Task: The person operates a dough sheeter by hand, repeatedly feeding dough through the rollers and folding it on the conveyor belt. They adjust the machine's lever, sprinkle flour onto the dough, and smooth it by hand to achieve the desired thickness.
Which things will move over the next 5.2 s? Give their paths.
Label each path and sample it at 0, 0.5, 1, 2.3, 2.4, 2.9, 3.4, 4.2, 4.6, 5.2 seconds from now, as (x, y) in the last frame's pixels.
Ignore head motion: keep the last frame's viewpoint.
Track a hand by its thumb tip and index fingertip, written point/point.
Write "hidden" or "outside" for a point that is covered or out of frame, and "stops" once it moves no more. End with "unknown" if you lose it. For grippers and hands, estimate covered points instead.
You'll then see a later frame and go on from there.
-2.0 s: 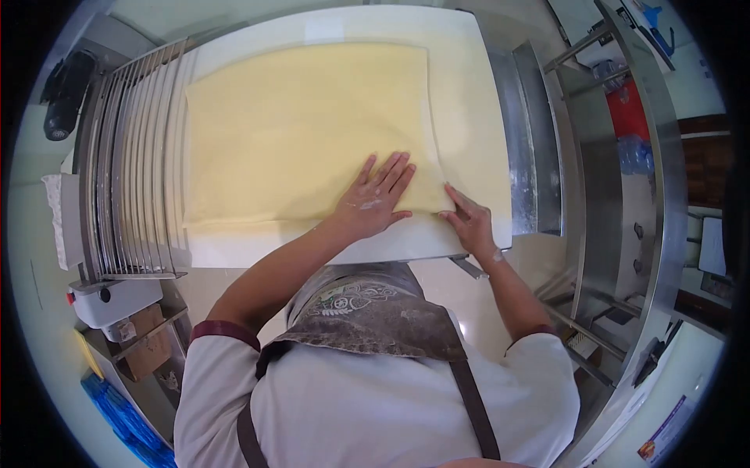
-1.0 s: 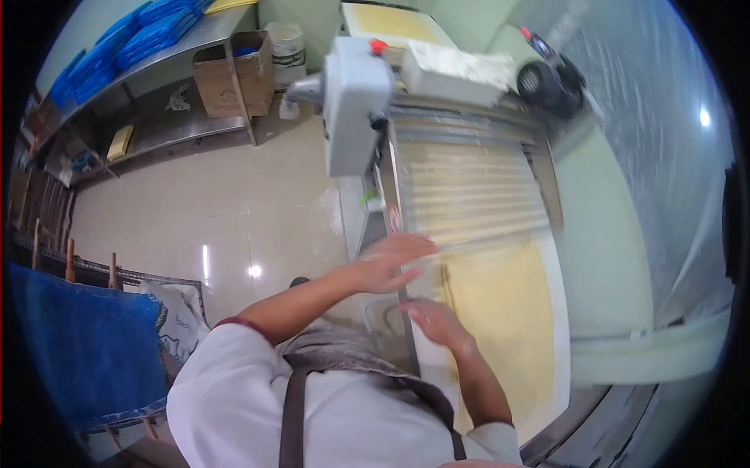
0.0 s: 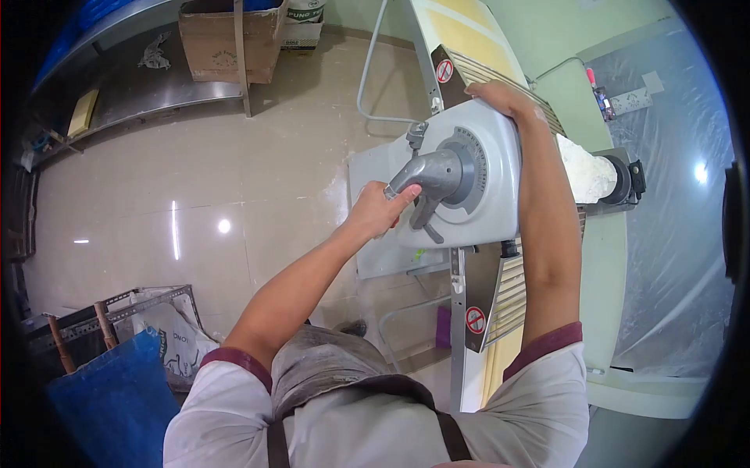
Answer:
left hand: (417, 187)/(395, 217) (420, 190)/(401, 217) (411, 183)/(400, 206) (410, 181)/(399, 207) (410, 186)/(400, 210) (414, 193)/(398, 204) (414, 195)/(397, 198) (533, 149)/(520, 116) (517, 107)/(499, 88) (472, 70)/(464, 61)
right hand: (468, 91)/(475, 95) (467, 89)/(480, 100) (503, 236)/(532, 199) (529, 266)/(541, 254) (537, 237)/(532, 220) (546, 239)/(532, 219) (577, 202)/(582, 191) (617, 218)/(611, 219) (516, 464)/(515, 461) (511, 419)/(512, 414)

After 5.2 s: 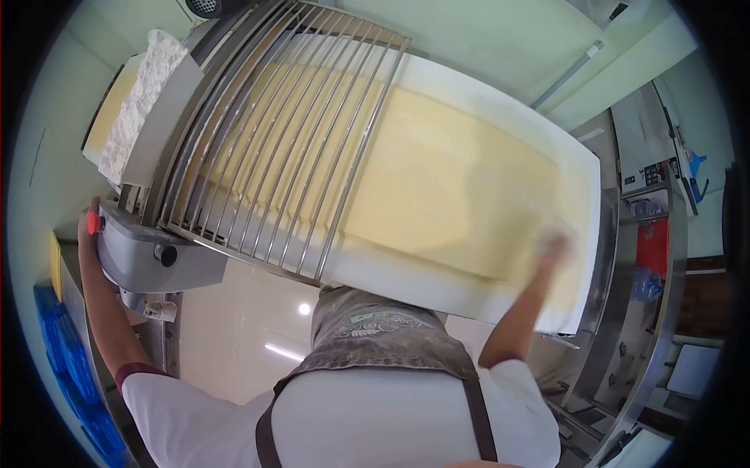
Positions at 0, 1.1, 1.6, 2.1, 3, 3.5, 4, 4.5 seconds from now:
yellow dough sheet: (393, 175) (529, 210) (475, 197) (456, 203) (368, 157) (346, 158) (294, 154) (258, 140)
left hand: (98, 202)/(98, 198) (106, 191)/(114, 192) (158, 303)/(164, 299) (154, 300)/(155, 296) (117, 279)/(122, 273) (117, 291)/(121, 281) (119, 293)/(125, 287) (115, 284)/(127, 282)
right hand: (548, 239)/(545, 228) (484, 246)/(498, 233) (428, 211)/(464, 207) (378, 208)/(395, 188) (384, 170)/(409, 143) (471, 211)/(480, 189) (357, 186)/(345, 161) (308, 211)/(284, 190)

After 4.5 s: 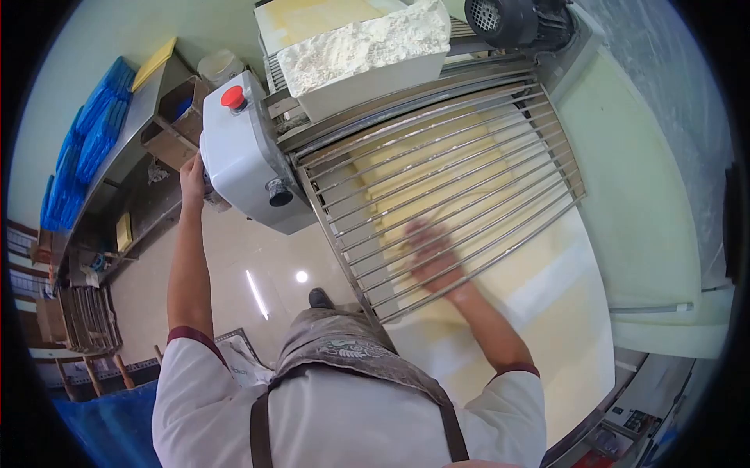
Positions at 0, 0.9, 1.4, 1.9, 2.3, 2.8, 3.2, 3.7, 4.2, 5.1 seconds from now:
yellow dough sheet: (422, 164) (325, 26) stops
left hand: (199, 152)/(211, 159) (206, 154)/(213, 160) (217, 193)/(224, 189) (215, 192)/(213, 189) (219, 193)/(217, 187) (215, 196)/(216, 187) (219, 193)/(221, 189) (224, 80)/(231, 70) (242, 70)/(250, 64) (244, 76)/(248, 71)
right hand: (417, 265)/(416, 234) (290, 202)/(309, 176) (295, 158)/(295, 152) (300, 160)/(308, 150) (301, 43)/(318, 20) (314, 63)/(327, 56) (383, 7)/(368, 8) (522, 458)/(525, 455) (532, 451)/(538, 443) (515, 422)/(521, 415)

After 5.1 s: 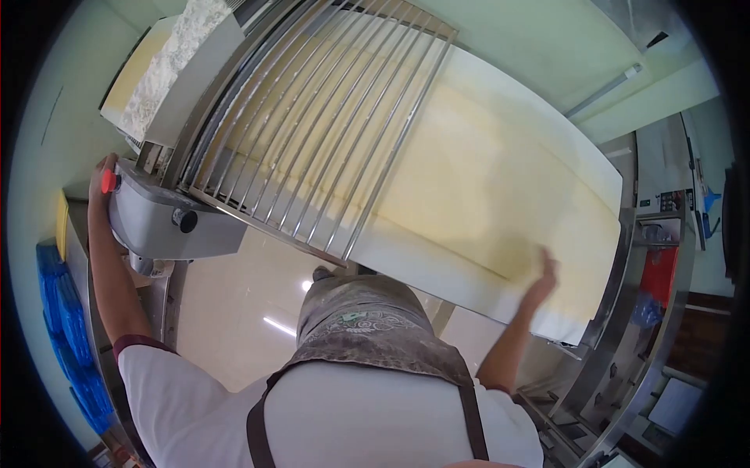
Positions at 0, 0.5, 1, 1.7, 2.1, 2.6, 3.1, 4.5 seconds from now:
yellow dough sheet: (422, 175) (462, 165) (475, 156) (541, 195) (537, 216) (439, 265) (386, 257) (243, 151)
gray metal sheeter lever: (142, 264) (142, 264) (142, 264) hidden hidden (139, 271) (157, 255) (159, 254)
left hand: (115, 165)/(115, 159) (112, 168)/(113, 163) (110, 167)/(110, 166) (113, 166)/(114, 166) (126, 161)/(127, 154) (125, 252)/(139, 244) (162, 261)/(159, 261) (161, 262)/(157, 260)
right hand: (552, 264)/(553, 255) (397, 167)/(409, 142) (399, 170)/(414, 139) (391, 208)/(397, 196) (541, 238)/(555, 233) (437, 215)/(475, 206) (406, 207)/(431, 191) (90, 196)/(87, 174)

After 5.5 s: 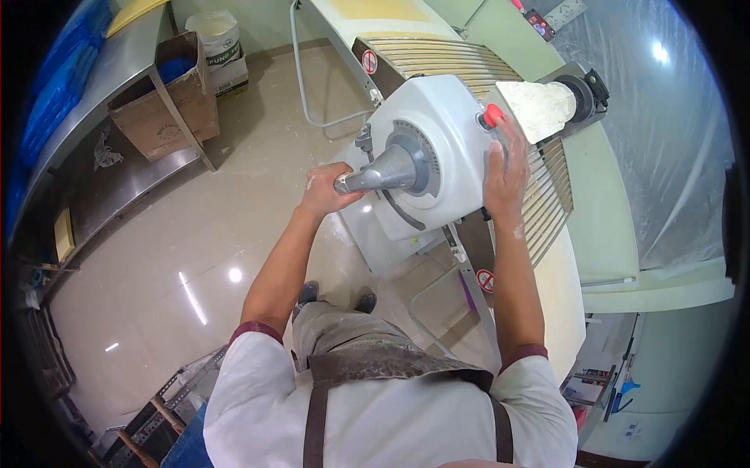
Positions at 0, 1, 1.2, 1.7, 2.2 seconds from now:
left hand: (362, 190)/(350, 180) (472, 84)/(437, 70) (478, 91)/(433, 92) (465, 74)/(425, 72) (418, 70)/(401, 66)
right hand: (496, 144)/(502, 120) (524, 108)/(526, 95) (521, 116)/(518, 108) (597, 179)/(594, 171) (571, 269)/(569, 262)

